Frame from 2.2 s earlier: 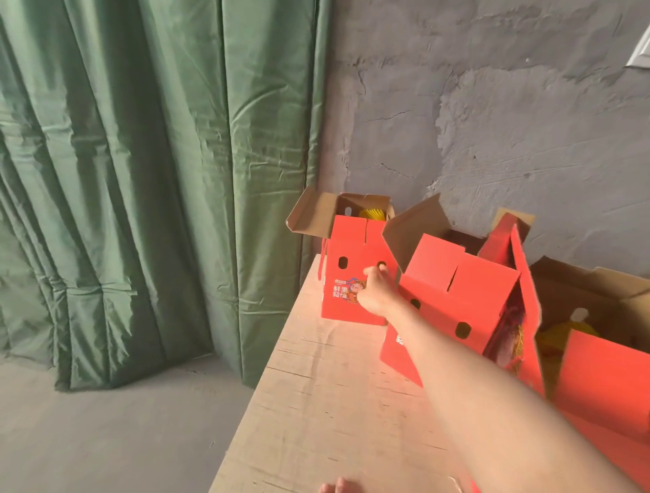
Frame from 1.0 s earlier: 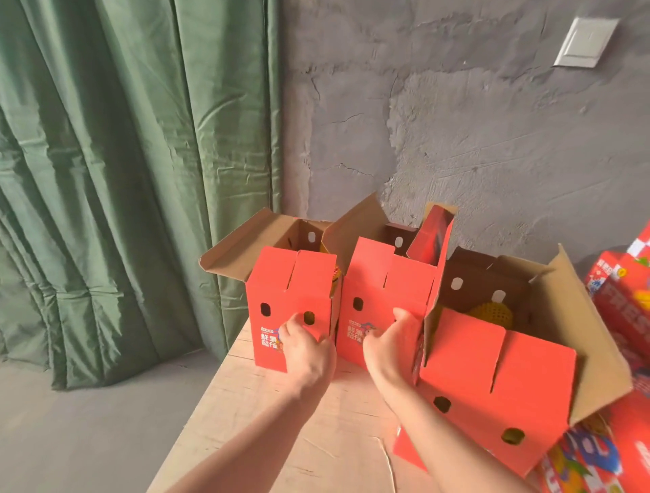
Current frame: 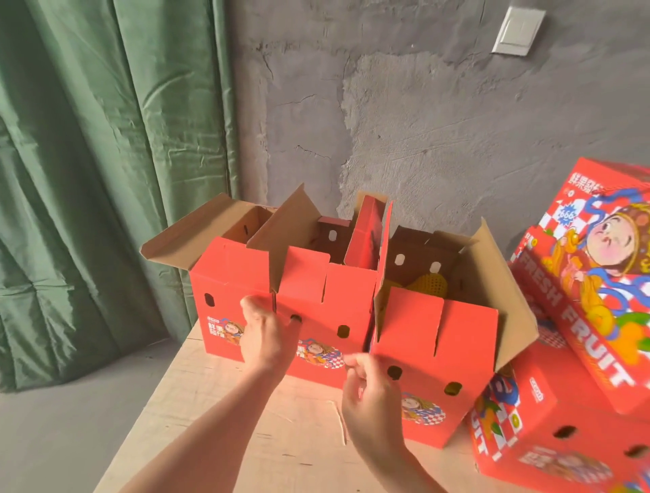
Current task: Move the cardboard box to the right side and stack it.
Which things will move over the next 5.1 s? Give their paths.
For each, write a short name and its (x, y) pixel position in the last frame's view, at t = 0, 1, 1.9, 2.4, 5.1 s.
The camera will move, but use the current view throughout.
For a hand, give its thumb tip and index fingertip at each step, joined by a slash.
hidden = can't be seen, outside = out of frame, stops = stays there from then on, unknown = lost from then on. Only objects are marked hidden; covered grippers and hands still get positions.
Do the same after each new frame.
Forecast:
red cardboard fruit box: (330, 300) (295, 468) hidden hidden hidden
red cardboard fruit box: (437, 335) (467, 438) hidden hidden hidden
left hand: (293, 315)/(262, 307) outside unknown
right hand: (352, 373)/(344, 362) outside unknown

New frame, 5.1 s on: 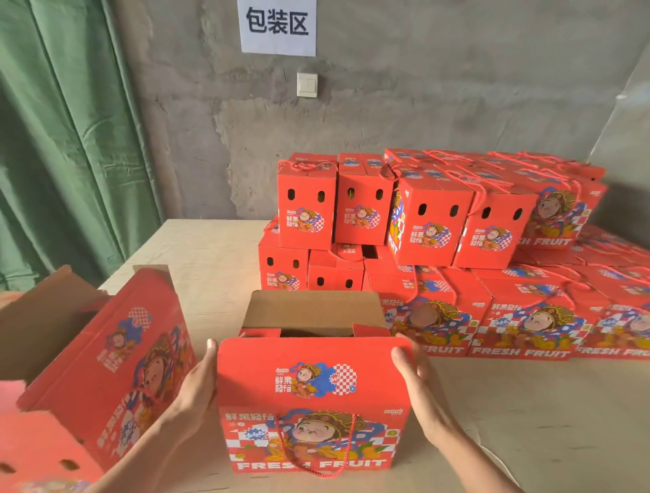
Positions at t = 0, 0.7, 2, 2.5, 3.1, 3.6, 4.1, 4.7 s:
red cardboard fruit box: (315, 384) (312, 388) (316, 387) (313, 388) (310, 398) (314, 408) stops
left hand: (207, 337)/(234, 342) (235, 343)/(249, 339) (237, 357)/(252, 366) (240, 352)/(254, 367) (233, 360)/(242, 362) (259, 364)/(206, 322) (288, 368)/(265, 341) (283, 362)/(288, 322)
right hand: (389, 342)/(384, 340) (386, 354)/(378, 351) (379, 356)/(390, 339) (381, 347)/(388, 342) (360, 339)/(382, 312) (371, 347)/(374, 347) (359, 363)/(344, 337) (353, 355)/(336, 332)

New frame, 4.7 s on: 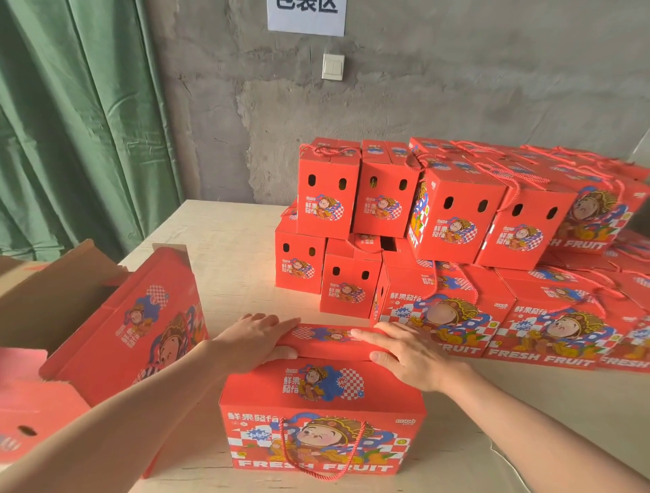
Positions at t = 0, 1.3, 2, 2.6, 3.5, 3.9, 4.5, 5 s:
red cardboard fruit box: (323, 396) (324, 395) (332, 398) (325, 385) (323, 408) (310, 394) (311, 339) (284, 328)
left hand: (297, 351)/(302, 310) (297, 346)/(305, 312) (340, 395)/(335, 368) (252, 345)/(234, 363) (262, 262)/(278, 229) (272, 337)/(274, 326) (274, 284)/(270, 258) (254, 318)/(260, 307)
right hand: (368, 349)/(352, 324) (367, 360)/(348, 338) (366, 357)/(349, 336) (330, 353)/(354, 321) (258, 307)/(253, 303) (282, 258)/(291, 264) (285, 150)/(302, 156) (288, 231)/(297, 232)

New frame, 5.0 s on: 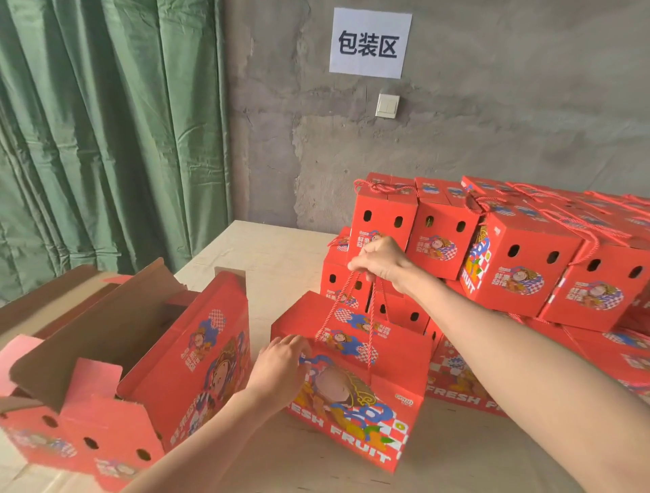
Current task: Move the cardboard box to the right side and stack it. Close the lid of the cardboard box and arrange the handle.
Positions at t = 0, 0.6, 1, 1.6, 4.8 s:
red cardboard fruit box: (350, 376) (354, 350) (373, 334) (381, 325) (381, 325)
left hand: (307, 354)/(313, 343) (305, 337)/(289, 307) (324, 321)/(318, 295) (256, 293)/(267, 292) unknown
right hand: (350, 270)/(360, 271) (387, 362)/(353, 318) (417, 352)/(378, 309) (255, 363)/(254, 335) unknown

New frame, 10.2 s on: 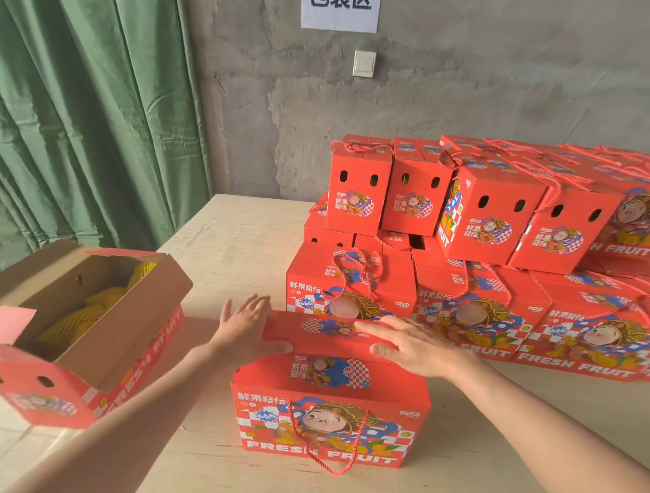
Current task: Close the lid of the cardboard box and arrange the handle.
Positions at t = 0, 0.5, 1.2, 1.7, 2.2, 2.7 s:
left hand: (294, 343)/(274, 313) (314, 348)/(321, 307) (307, 340)/(323, 309) (303, 341)/(319, 312) (299, 338)/(318, 313) (299, 334)/(316, 309)
right hand: (370, 345)/(356, 319) (374, 354)/(353, 317) (374, 355)/(353, 321) (340, 351)/(322, 321) (366, 352)/(344, 328) (367, 367)/(346, 327)

